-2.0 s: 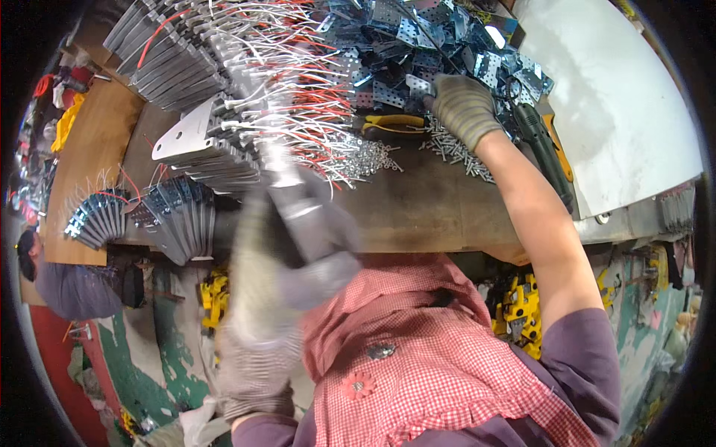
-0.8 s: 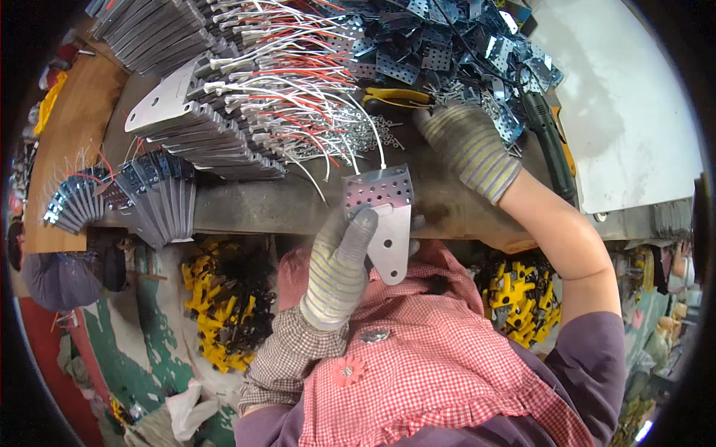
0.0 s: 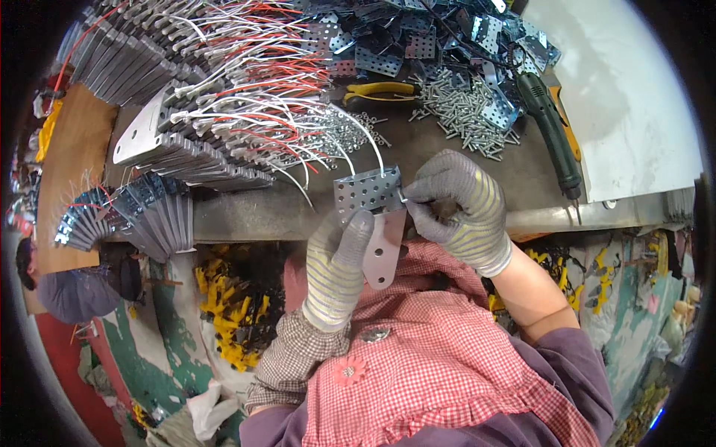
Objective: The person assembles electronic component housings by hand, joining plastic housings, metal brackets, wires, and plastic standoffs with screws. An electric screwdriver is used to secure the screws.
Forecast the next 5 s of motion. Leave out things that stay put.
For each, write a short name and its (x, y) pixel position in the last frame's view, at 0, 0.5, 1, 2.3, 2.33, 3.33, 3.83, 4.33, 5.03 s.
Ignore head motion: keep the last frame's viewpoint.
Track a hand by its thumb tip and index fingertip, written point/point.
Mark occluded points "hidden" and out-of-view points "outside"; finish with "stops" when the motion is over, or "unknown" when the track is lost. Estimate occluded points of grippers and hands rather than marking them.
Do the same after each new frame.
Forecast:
dark green electric screwdriver: (550, 132) (550, 132) (550, 132) (550, 132) (550, 132) (550, 132) (545, 118) (494, 162) (491, 160)
tapered metal plate with white wires: (379, 237) (393, 234) (410, 247) (401, 229) (399, 230) (382, 200) (388, 208) stops
blue perforated metal bracket: (368, 192) (382, 187) (398, 177) (367, 170) (366, 169) (376, 171) stops
blue perforated metal bracket: hidden hidden hidden (387, 204) (387, 203) (367, 174) (375, 174) stops
small silver screw: (404, 199) (424, 190) hidden hidden hidden hidden hidden hidden (374, 190)
left hand: (359, 209)/(375, 203) (370, 217)/(392, 197) (384, 226)/(402, 201) (360, 205)/(356, 182) (354, 204)/(348, 180) (386, 201)/(363, 146) (394, 198)/(371, 146) (393, 206)/(365, 145) (372, 206)/(342, 153)
right hand: (415, 204)/(416, 192) (431, 193)/(427, 163) (402, 235)/(386, 213) (411, 231)/(380, 166) (408, 236)/(375, 167) (391, 240)/(391, 165) (551, 152)/(566, 116) (533, 138)/(515, 124) (531, 141)/(514, 119)

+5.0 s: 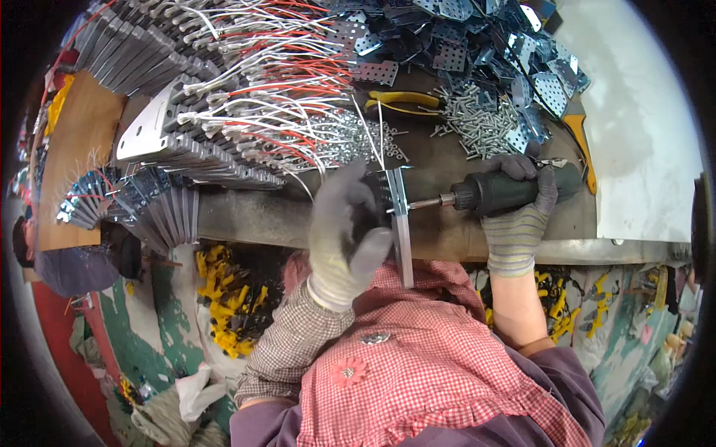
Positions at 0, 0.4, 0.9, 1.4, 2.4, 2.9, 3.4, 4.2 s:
dark green electric screwdriver: (510, 188) (511, 190) (512, 189) (510, 189) (510, 190) (510, 191) (511, 193) (522, 199)
tapered metal plate with white wires: (403, 232) (403, 232) (403, 232) (403, 232) (401, 232) (401, 234) (404, 235) (389, 252)
blue perforated metal bracket: (401, 190) (401, 190) (401, 190) (401, 190) (399, 190) (400, 192) (401, 192) (400, 257)
blue perforated metal bracket: (393, 192) (393, 192) (393, 192) (393, 192) (392, 192) (392, 191) (393, 192) (380, 256)
left hand: (384, 229)/(358, 170) (357, 231)/(359, 188) (321, 212)/(320, 194) (346, 213)/(347, 199) (382, 217)/(378, 207) (392, 201)/(387, 200) (393, 207)/(387, 202) (372, 248)/(368, 210)
right hand: (554, 174)/(538, 148) (555, 175)/(540, 145) (558, 173)/(540, 144) (556, 174)/(538, 144) (552, 175)/(541, 160) (553, 175)/(539, 155) (548, 172)/(536, 157) (569, 185)/(543, 157)

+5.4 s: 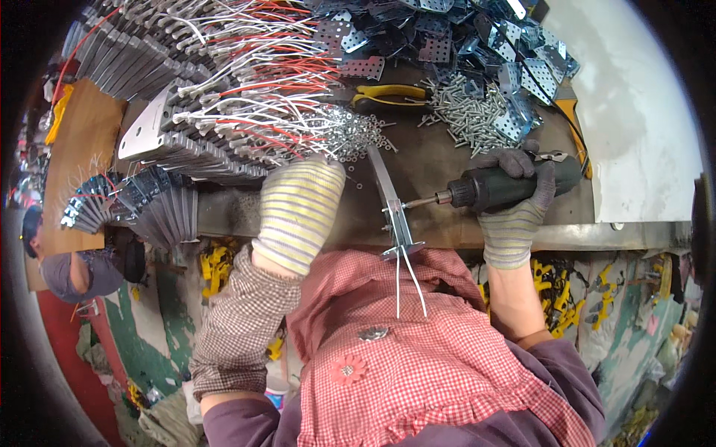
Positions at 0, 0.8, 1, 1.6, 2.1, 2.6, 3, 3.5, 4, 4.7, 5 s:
dark green electric screwdriver: (509, 183) (503, 184) (503, 184) (505, 185) (505, 185) (507, 181) (507, 181) (565, 104) (548, 110) (553, 116) (547, 115)
tapered metal plate with white wires: (389, 198) (386, 197) (389, 198) (391, 197) (391, 198) (395, 196) (410, 198) (127, 245) (136, 232) (124, 233) (124, 233)
blue perforated metal bracket: (404, 228) (399, 230) (403, 229) (406, 230) (406, 232) (411, 230) (423, 227) (110, 235) (118, 217) stops
blue perforated metal bracket: (395, 230) (391, 232) (395, 231) (398, 232) (398, 235) (403, 234) (413, 230) (107, 243) (113, 227) (109, 227) (107, 227)
left hand: (326, 183)/(328, 173) (373, 218)/(370, 204) (377, 219)/(374, 205) (378, 218)/(373, 206) (393, 210)/(381, 209) (399, 208)/(392, 204) (382, 190)/(392, 172) (137, 239)/(107, 242) (147, 209)/(101, 226) (138, 220)/(87, 238) (142, 164)/(151, 90)
right hand: (559, 171)/(537, 147) (554, 172)/(536, 152) (554, 171)/(535, 150) (555, 172)/(538, 155) (555, 171)/(538, 154) (553, 166)/(537, 152) (555, 164)/(537, 156) (572, 152)/(585, 110) (563, 149)/(575, 113) (564, 152)/(582, 118) (540, 118)/(556, 83)

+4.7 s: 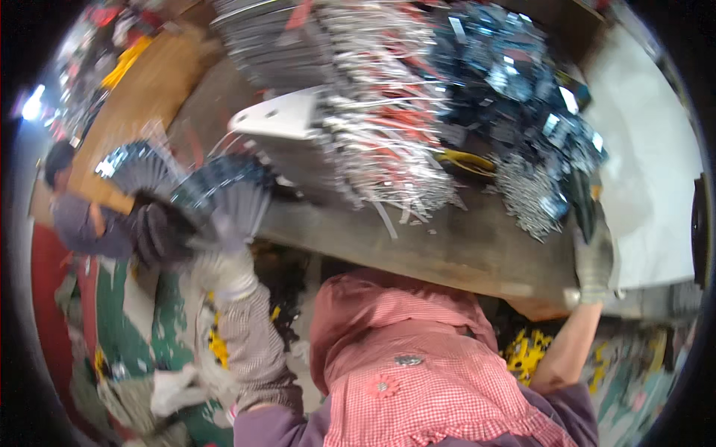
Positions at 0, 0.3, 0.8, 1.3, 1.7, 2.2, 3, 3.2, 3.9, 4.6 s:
dark green electric screwdriver: (582, 199) (577, 198) (581, 210) (584, 222) stops
tapered metal plate with white wires: (282, 115) (285, 108) (428, 273) (458, 300) (437, 290) (430, 289) (433, 295) (430, 294) (458, 272) (534, 233)
blue perforated metal bracket: hidden hidden (524, 141) (462, 268) (436, 255) (430, 255) (434, 254) (429, 253) (453, 235) (544, 199)
left hand: (224, 202)/(161, 194) (266, 151)/(305, 88) (449, 280)/(447, 251) (459, 277)/(472, 277) (427, 269)/(447, 270) (426, 264)/(440, 263) (426, 272)/(445, 268) (422, 273)/(441, 267) (463, 283)/(467, 251) (425, 85)/(416, 74)
right hand: (585, 229)/(603, 202) (573, 200)/(589, 173) (540, 141)/(536, 131) (490, 245)/(487, 224) (496, 192)/(491, 166) (479, 252)/(479, 235) (487, 191)/(480, 179) (485, 201)/(480, 188) (451, 289)/(454, 250) (536, 244)/(544, 205)

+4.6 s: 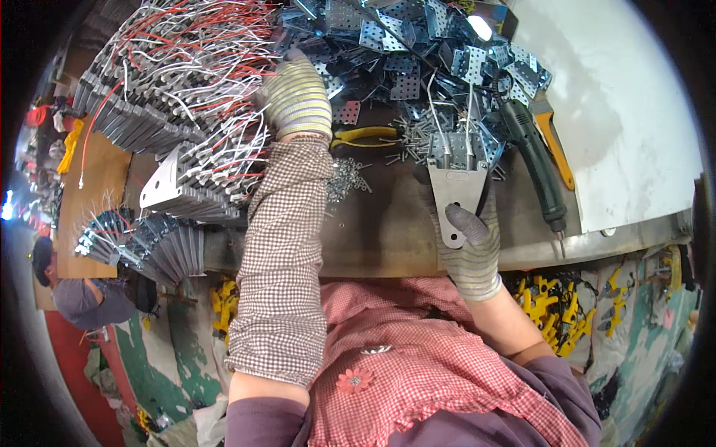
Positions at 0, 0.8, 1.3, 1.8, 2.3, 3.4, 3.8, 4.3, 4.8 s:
dark green electric screwdriver: (534, 160) (534, 160) (534, 160) (534, 160) (534, 160) (520, 144) (504, 188) (466, 206) (469, 205)
tapered metal plate with white wires: (456, 194) (428, 211) (421, 211) (382, 245) (348, 266) (358, 254) stops
blue perforated metal bracket: (456, 151) (407, 168) (398, 172) (358, 197) hidden (354, 221) stops
blue perforated metal bracket: hidden (431, 167) (422, 169) (379, 212) (335, 227) (347, 224) stops
left hand: (301, 74)/(291, 67) (474, 445)/(502, 407) (372, 271)/(373, 249) (328, 224)/(314, 202) (312, 222)/(309, 199) (366, 244)/(343, 202) (363, 245)/(343, 200) stops
right hand: (454, 209)/(464, 157) (439, 221)/(423, 178) (430, 224)/(413, 174) (393, 265)/(373, 203) (353, 292)/(343, 209) (509, 189)/(522, 150) (519, 174)/(502, 153) (496, 185)/(485, 172) (501, 182)/(486, 167)

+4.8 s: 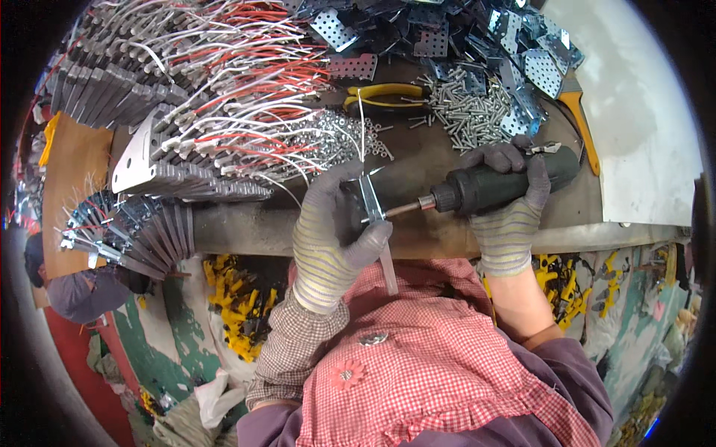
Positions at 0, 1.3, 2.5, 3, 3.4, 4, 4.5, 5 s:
tapered metal plate with white wires: (380, 237) (381, 236) (383, 236) (380, 237) (361, 215) (369, 204) stops
blue perforated metal bracket: (373, 196) (374, 196) (375, 194) (374, 196) (374, 247) (385, 240) stops
blue perforated metal bracket: (365, 198) (366, 198) (367, 194) (366, 199) (366, 248) (377, 242) stops
left hand: (387, 229)/(356, 168) (351, 224)/(346, 214) (371, 209)/(366, 209) (313, 176)/(319, 177) (358, 282)/(333, 229) (395, 267)/(371, 192) (312, 224)/(301, 202) (323, 215)/(319, 205)
right hand: (545, 163)/(526, 143) (542, 164)/(520, 132) (539, 163)/(521, 146) (554, 167)/(515, 130) (555, 169)/(523, 138) (544, 169)/(523, 146) (549, 166)/(515, 133) (553, 167)/(516, 130)

